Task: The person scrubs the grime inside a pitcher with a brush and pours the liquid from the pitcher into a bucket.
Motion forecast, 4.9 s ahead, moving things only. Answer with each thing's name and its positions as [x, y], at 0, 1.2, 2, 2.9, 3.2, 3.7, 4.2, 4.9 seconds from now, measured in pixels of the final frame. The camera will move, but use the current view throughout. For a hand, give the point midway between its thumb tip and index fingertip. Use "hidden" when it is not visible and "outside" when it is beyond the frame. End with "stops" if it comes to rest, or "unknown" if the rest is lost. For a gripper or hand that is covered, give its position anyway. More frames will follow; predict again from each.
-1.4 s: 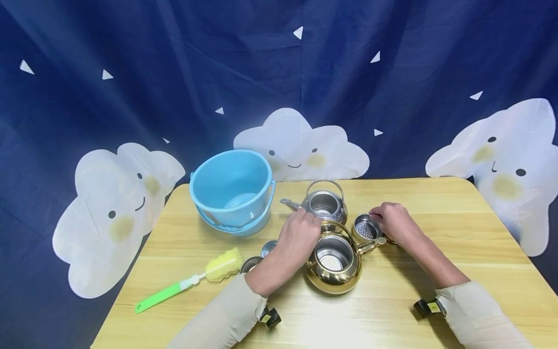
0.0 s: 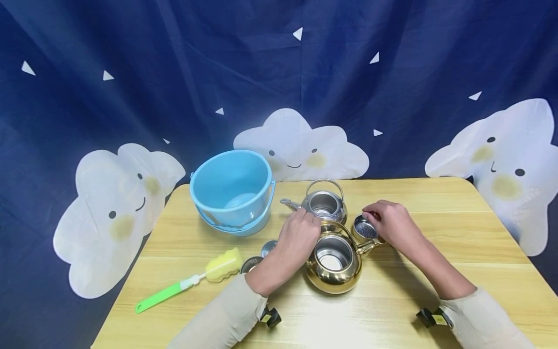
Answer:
left hand: [310, 224] [311, 224] [312, 227] [261, 247] [238, 253] [211, 264] [196, 273] [188, 285]
right hand: [363, 213] [334, 225] stops

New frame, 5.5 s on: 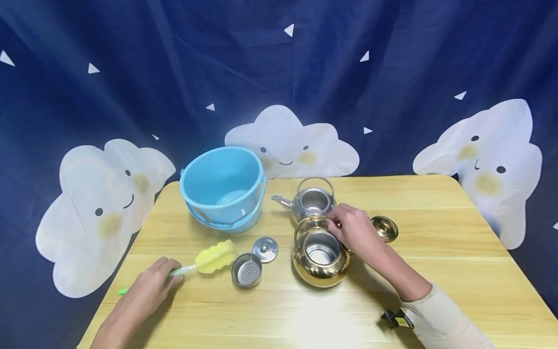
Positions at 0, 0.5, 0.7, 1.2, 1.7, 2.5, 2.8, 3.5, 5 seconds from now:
yellow sponge brush with green handle: [184, 270] [187, 260] [193, 258] [213, 253] [250, 237] [278, 235] [281, 235] [292, 231] [293, 234]
left hand: [178, 276] [181, 263] [189, 258] [212, 246] [243, 236] [266, 235] [267, 238] [285, 242] [282, 245]

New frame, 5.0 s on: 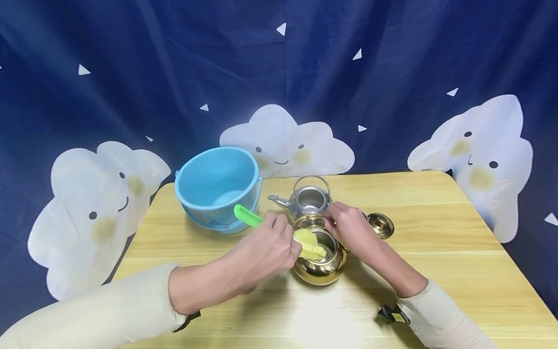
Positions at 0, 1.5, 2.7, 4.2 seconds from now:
yellow sponge brush with green handle: [283, 234] [281, 226] [282, 232] [252, 225]
left hand: [278, 245] [287, 225] [284, 240] [249, 226]

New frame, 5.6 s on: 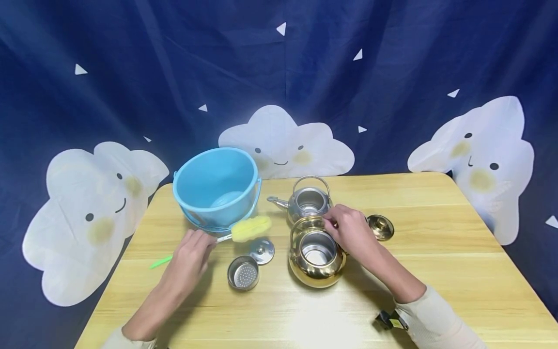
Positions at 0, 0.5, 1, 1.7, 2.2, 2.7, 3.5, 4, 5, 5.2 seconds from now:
yellow sponge brush with green handle: [218, 239] [209, 249] [199, 257] [194, 264] [195, 267] [196, 265] [184, 277] stops
left hand: [211, 245] [201, 255] [192, 264] [190, 270] [192, 269] [201, 258] [239, 240] [262, 233] [298, 229] [295, 229]

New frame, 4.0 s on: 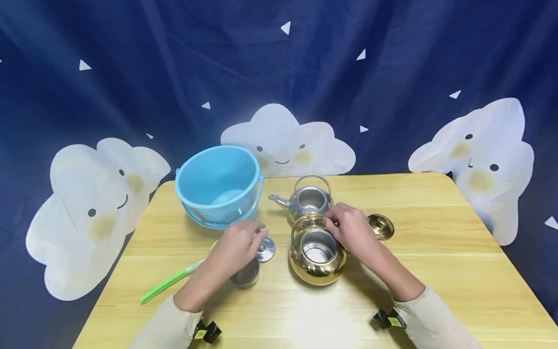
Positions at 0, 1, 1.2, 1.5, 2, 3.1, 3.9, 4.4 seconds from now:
gold metal teapot: [317, 255] [318, 255] [318, 255] [316, 255] [311, 249] [298, 237] [287, 199] [280, 172]
left hand: [264, 230] [299, 227] [297, 227] [294, 229] [288, 222] [274, 207] [260, 169] [252, 141]
right hand: [325, 219] [325, 219] [324, 220] [324, 221] [329, 219] [336, 231] [325, 195] [319, 168]

